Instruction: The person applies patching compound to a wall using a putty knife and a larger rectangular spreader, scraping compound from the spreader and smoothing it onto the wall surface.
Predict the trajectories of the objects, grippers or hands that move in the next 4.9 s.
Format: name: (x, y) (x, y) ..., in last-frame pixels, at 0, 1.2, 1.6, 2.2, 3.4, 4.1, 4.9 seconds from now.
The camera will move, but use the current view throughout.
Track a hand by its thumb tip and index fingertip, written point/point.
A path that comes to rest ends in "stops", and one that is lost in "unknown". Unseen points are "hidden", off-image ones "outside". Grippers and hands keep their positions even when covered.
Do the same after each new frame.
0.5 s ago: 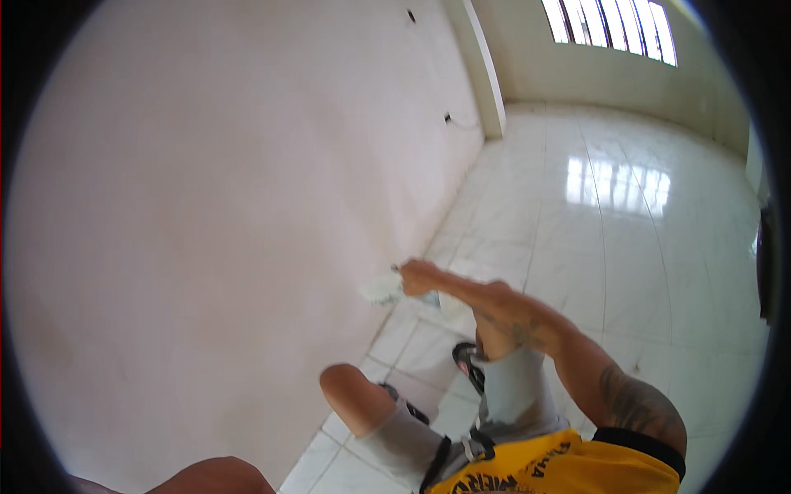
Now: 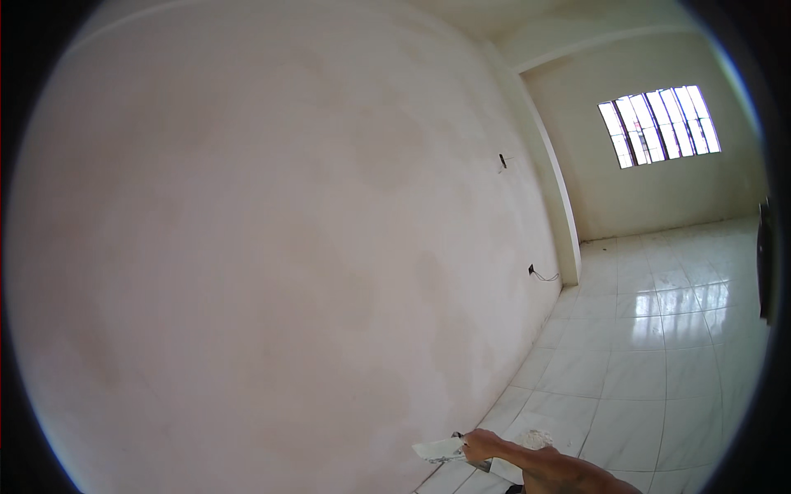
large plaster-coated rectangular spreader: (439, 451) (427, 446) (427, 442) (419, 432) (454, 468) (465, 482) outside
small dark metal putty scraper: (480, 466) (459, 477) (463, 478) (461, 462) (515, 482) stops
left hand: (348, 275)/(325, 248) (297, 388)/(281, 363) (292, 469)/(271, 447) (395, 442)/(396, 441) (444, 453)/(446, 456) (453, 476)/(453, 478) outside
right hand: (466, 451)/(469, 449) (461, 461)/(462, 456) (465, 453)/(463, 453) (459, 442)/(456, 440) (511, 489)/(510, 480) outside/(515, 491) (511, 492)/(513, 487)

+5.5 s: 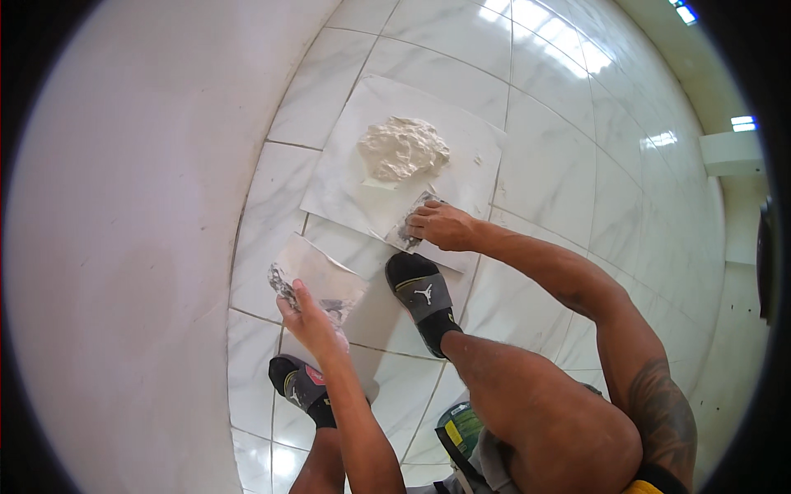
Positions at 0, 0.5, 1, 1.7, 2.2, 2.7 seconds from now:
large plaster-coated rectangular spreader: (319, 280) (341, 263) (398, 235) (365, 254) (351, 263) (343, 267)
small dark metal putty scraper: (417, 219) (451, 196) (435, 215) (445, 201) (439, 189) (415, 198)
left hand: (295, 283)/(292, 279) (319, 262)/(308, 265) (368, 229)/(372, 222) (335, 250)/(330, 243) (322, 263)/(320, 254) (315, 270)/(314, 262)
right hand: (427, 233)/(415, 230) (469, 201)/(456, 196) (452, 234)/(432, 205) (468, 217)/(440, 201) (457, 202)/(438, 190) (418, 210)/(409, 194)

